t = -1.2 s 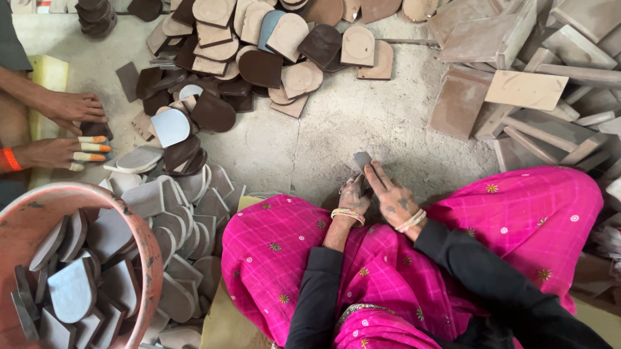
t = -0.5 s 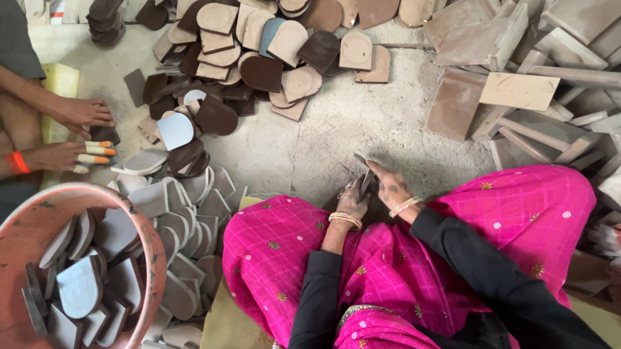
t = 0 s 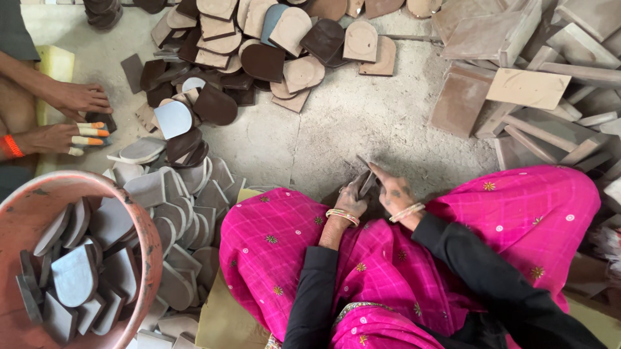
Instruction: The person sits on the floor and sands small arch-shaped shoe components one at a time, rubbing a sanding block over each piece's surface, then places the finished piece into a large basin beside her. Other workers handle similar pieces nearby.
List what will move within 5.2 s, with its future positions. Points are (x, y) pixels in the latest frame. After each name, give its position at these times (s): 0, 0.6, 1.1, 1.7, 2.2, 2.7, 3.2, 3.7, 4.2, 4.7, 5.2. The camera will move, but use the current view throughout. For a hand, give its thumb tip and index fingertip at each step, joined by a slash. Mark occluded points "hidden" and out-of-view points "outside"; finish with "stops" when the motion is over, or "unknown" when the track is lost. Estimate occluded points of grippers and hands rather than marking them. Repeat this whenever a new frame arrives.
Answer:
flat gray sanding block: (366, 164) (359, 159) (362, 159) (373, 152) (366, 156) (361, 157) (369, 155) (363, 157) (349, 167) (372, 150) (367, 154)
left hand: (363, 198)/(363, 173) (368, 187)/(364, 169) (374, 181)/(368, 173) (373, 181)/(370, 164) (368, 185)/(365, 171) (370, 183)/(363, 175) (368, 183)/(366, 169) (368, 187)/(366, 173) stops
right hand: (381, 186)/(365, 159) (384, 189)/(368, 167) (386, 184)/(370, 161) (388, 180)/(378, 152) (384, 188)/(373, 160) (381, 188)/(369, 161) (383, 184)/(375, 155) (386, 188)/(374, 158) (382, 190)/(366, 162) (394, 181)/(380, 154) (375, 181)/(369, 159)

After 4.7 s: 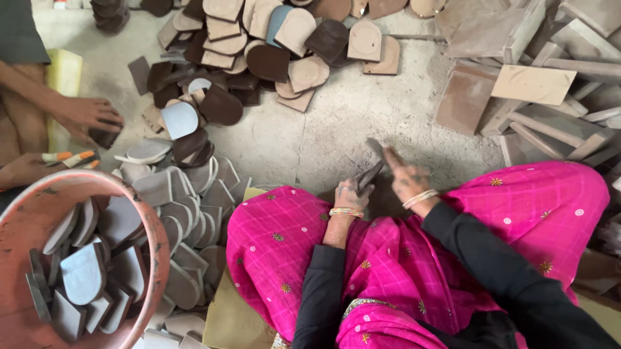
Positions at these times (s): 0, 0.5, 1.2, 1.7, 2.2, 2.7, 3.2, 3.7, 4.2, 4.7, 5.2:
dark arch-shaped shoe piece: (368, 176) (366, 177) (367, 175) (369, 174) (374, 169) (373, 175) (371, 169) (359, 177) (353, 178) (345, 149) (352, 155)
flat gray sanding block: (376, 149) (371, 153) (372, 152) (371, 155) (364, 162) (377, 150) (388, 149) (358, 159) (345, 162) (370, 143) (359, 148)
left hand: (370, 189)/(364, 177) (370, 187)/(366, 174) (370, 185)/(365, 174) (375, 182)/(371, 167) (375, 182)/(373, 175) (377, 183)/(375, 173) (373, 181)/(369, 165) (362, 186)/(355, 176) (368, 179)/(359, 173) (354, 147)/(347, 146) (328, 147)/(356, 134)
right hand: (399, 180)/(384, 154) (380, 180)/(374, 158) (379, 178)/(376, 156) (385, 179)/(377, 157) (389, 185)/(371, 165) (398, 180)/(383, 152) (394, 165)/(388, 142) (371, 181)/(361, 158) (369, 183)/(363, 160) (379, 166)/(376, 144) (358, 187)/(355, 158)

